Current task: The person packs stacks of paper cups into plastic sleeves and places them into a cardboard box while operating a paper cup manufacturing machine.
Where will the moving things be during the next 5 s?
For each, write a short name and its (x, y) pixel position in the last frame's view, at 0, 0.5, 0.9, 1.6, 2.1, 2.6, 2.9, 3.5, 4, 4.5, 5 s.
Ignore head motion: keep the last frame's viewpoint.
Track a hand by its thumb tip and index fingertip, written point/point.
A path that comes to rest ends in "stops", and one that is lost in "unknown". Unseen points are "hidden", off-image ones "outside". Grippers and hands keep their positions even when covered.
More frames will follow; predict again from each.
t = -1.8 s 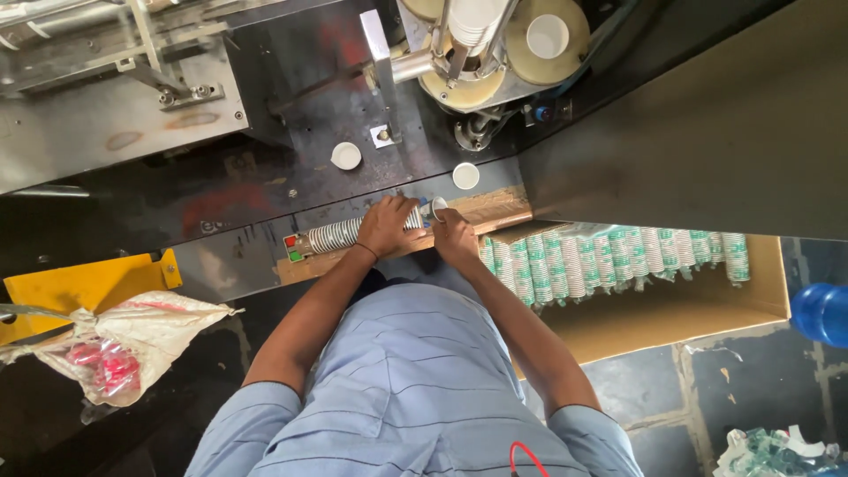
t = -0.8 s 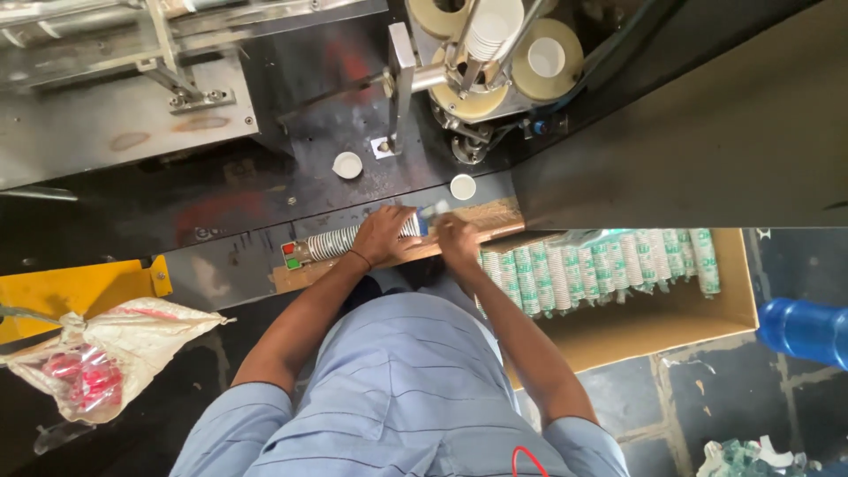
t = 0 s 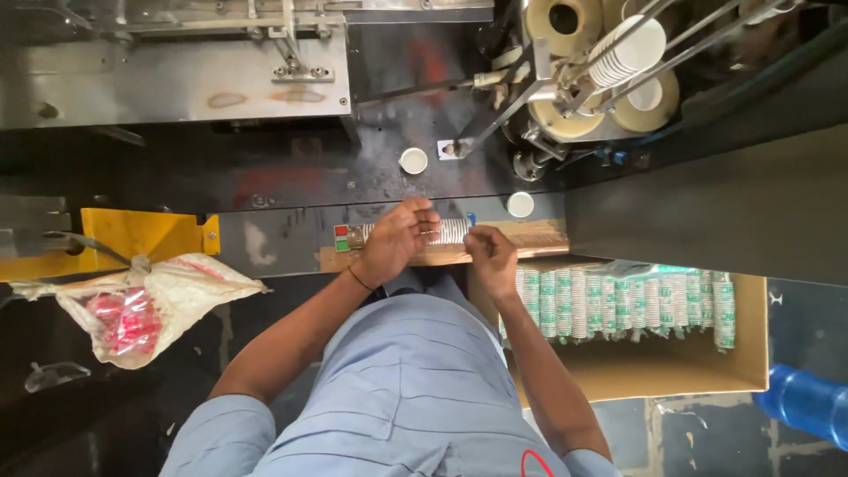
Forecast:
long stack of paper cups: (411, 233) (411, 233) (411, 233) (411, 233) (411, 233) (411, 233) (411, 233) (411, 233) (422, 224) (418, 212) (427, 218)
green-printed clear plastic sleeve: hidden hidden hidden (654, 270) (833, 363) (555, 356) (506, 339) (426, 327) (366, 294) (353, 277) (373, 294)
left hand: (408, 216)/(426, 205) (426, 252)/(439, 235) (426, 294)/(432, 278) (585, 319)/(586, 310) (674, 297)/(684, 280) (568, 364)/(580, 335) (498, 319)/(500, 313) (420, 282)/(425, 276) (376, 270)/(369, 260) (381, 256)/(372, 223) (406, 232)/(401, 222)
right hand: (470, 238)/(475, 230) (443, 264)/(445, 253) (463, 302)/(464, 300) (621, 287)/(620, 297) outside (563, 349)/(565, 336) (517, 322)/(519, 321) (425, 319)/(432, 314) (441, 253)/(439, 224) (432, 243)/(429, 217) (425, 249)/(421, 227)

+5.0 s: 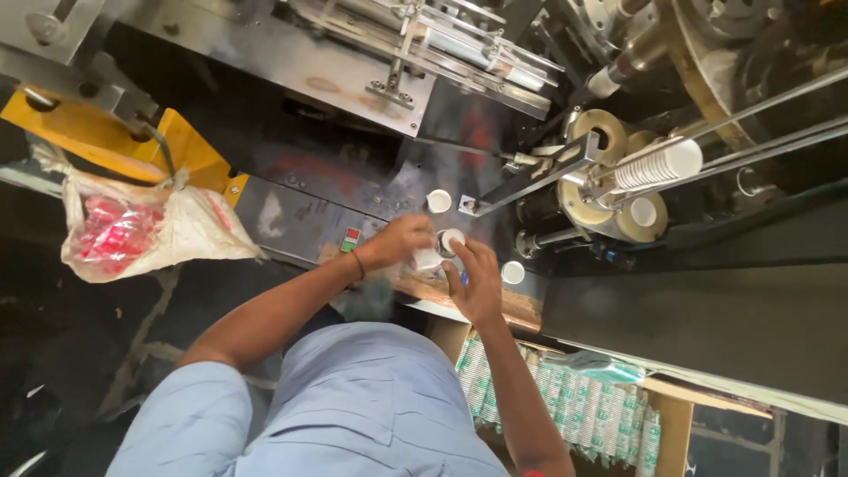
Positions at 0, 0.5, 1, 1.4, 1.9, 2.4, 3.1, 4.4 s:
long stack of paper cups: (440, 249) (428, 259) (376, 299) (472, 292) (463, 320) (460, 330) (479, 366) (474, 398)
green-printed clear plastic sleeve: (378, 285) (412, 280) (366, 312) (489, 302) (474, 340) (477, 366) (516, 389) (533, 448)
left hand: (435, 243)/(431, 234) (427, 234)/(431, 235) (419, 253)/(424, 249) (444, 336)/(459, 289) (455, 330)/(455, 324) (468, 355)/(466, 350) (479, 349)/(481, 342) (517, 445)/(519, 434)
right hand: (446, 263)/(454, 241) (449, 255)/(441, 253) (440, 268)/(437, 272) (558, 315)/(557, 309) (462, 376)/(478, 356) (488, 389)/(481, 403) (498, 395)/(506, 383) (514, 473)/(555, 455)

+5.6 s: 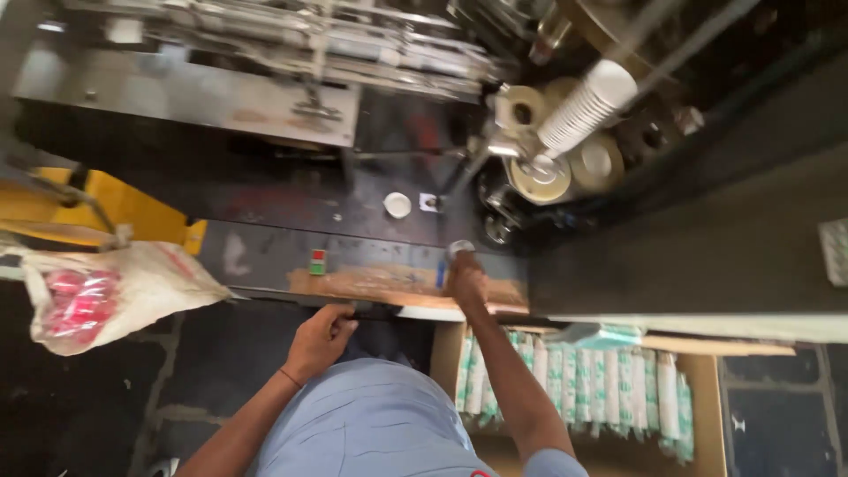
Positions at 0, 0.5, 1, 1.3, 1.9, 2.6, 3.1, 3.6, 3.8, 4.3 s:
short stack of paper cups: (461, 252) (294, 259) (303, 254) (321, 256) (320, 257) (311, 264) hidden hidden hidden hidden
long stack of paper cups: (586, 109) (586, 109) (586, 109) (610, 95) outside (382, 220) (355, 225) (374, 215) (377, 213) (350, 262)
left hand: (357, 323)/(349, 307) (309, 261)/(313, 252) (308, 241)/(324, 241) (316, 236)/(339, 240) (321, 231)/(353, 245) (333, 220)/(377, 242) (339, 243)/(366, 195) (332, 249)/(356, 198) (335, 248)/(359, 196) (330, 284)/(357, 266)
right hand: (448, 275)/(453, 267) (405, 216)/(408, 206) (560, 128)/(615, 108) (563, 123)/(588, 92) outside (421, 196)/(437, 167) (370, 228)/(396, 166) (427, 198)/(441, 166) (428, 198)/(446, 173) (354, 258)/(387, 217)

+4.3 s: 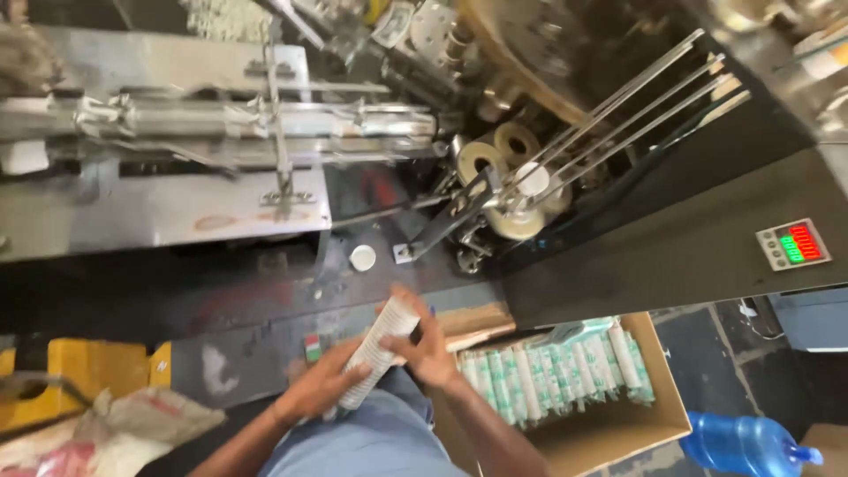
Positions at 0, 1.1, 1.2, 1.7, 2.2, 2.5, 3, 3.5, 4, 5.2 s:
long stack of paper cups: (378, 347) (363, 327) stops
left hand: (367, 376)/(377, 346) (241, 329)/(220, 325) (238, 325)/(217, 328) (232, 329)/(204, 340) (219, 336)/(202, 349) (224, 337)/(203, 347) (223, 339)/(203, 349) (219, 332)/(202, 344) (214, 330)/(205, 346) (217, 327)/(209, 344)
right hand: (387, 345)/(399, 293) (460, 282)/(466, 287) (459, 283)/(467, 281) (458, 282)/(465, 285) (456, 294)/(468, 290) (458, 293)/(471, 289) (460, 289)/(469, 290) stops

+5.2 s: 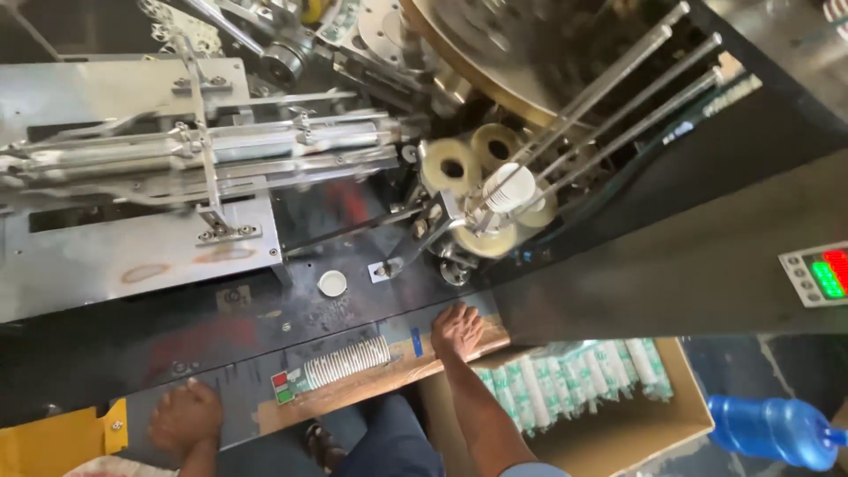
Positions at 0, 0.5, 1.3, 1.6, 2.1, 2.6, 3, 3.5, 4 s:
left hand: (193, 384)/(188, 402) (196, 388)/(189, 406) (197, 388)/(192, 404) (201, 386)/(212, 359) (222, 432)/(254, 383) (250, 430)/(212, 419) stops
right hand: (449, 311)/(456, 311) (451, 314)/(460, 314) (453, 314)/(460, 314) (465, 335)/(471, 325) (432, 370)/(413, 349) (409, 373)/(418, 347) (429, 373)/(430, 331) stops

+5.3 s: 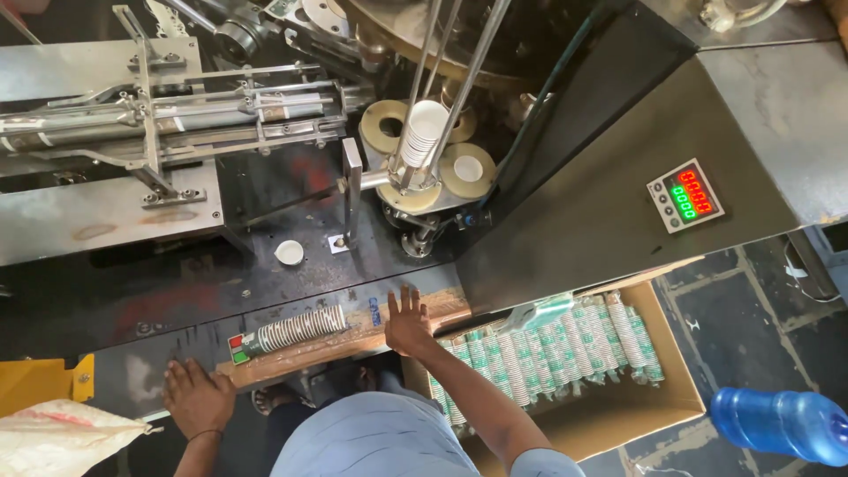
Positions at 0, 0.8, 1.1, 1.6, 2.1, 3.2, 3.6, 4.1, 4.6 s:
left hand: (216, 374)/(187, 358) (220, 371)/(195, 358) (229, 377)/(204, 370) (234, 388)/(201, 369) (235, 388)/(201, 366) (234, 389)/(200, 369) (234, 388)/(192, 363) stops

